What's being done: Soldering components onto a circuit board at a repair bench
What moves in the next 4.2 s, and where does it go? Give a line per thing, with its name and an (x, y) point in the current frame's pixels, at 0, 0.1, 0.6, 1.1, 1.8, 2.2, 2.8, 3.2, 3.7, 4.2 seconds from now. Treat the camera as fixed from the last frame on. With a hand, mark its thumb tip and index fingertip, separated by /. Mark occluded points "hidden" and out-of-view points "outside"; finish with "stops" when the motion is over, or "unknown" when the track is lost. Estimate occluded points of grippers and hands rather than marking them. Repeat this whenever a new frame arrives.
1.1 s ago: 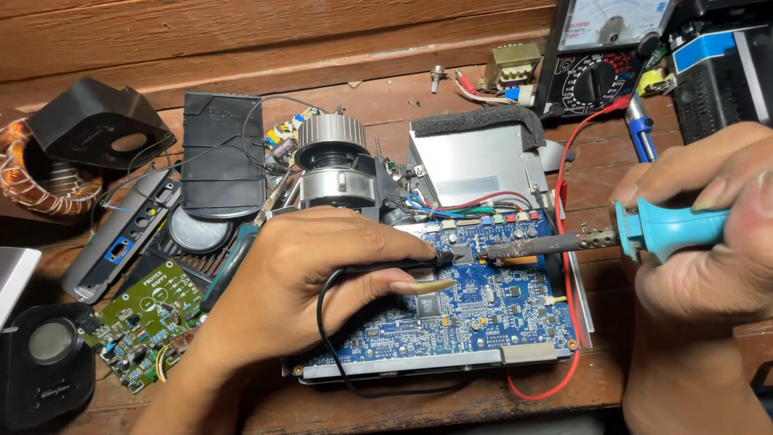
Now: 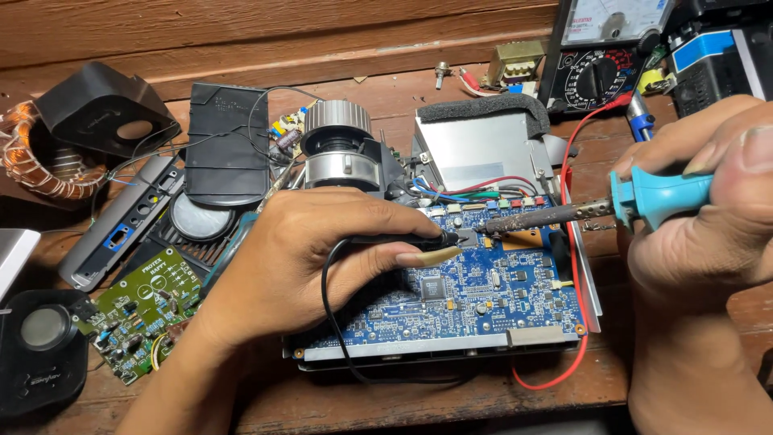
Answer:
right hand: (754, 135)/(686, 193) (752, 134)/(692, 191) (746, 144)/(706, 170) (748, 142)/(696, 185) (726, 148)/(696, 190) (716, 162)/(682, 185) (695, 178)/(665, 189) (702, 147)/(684, 190) (678, 172)/(672, 191) (679, 194)/(655, 181)

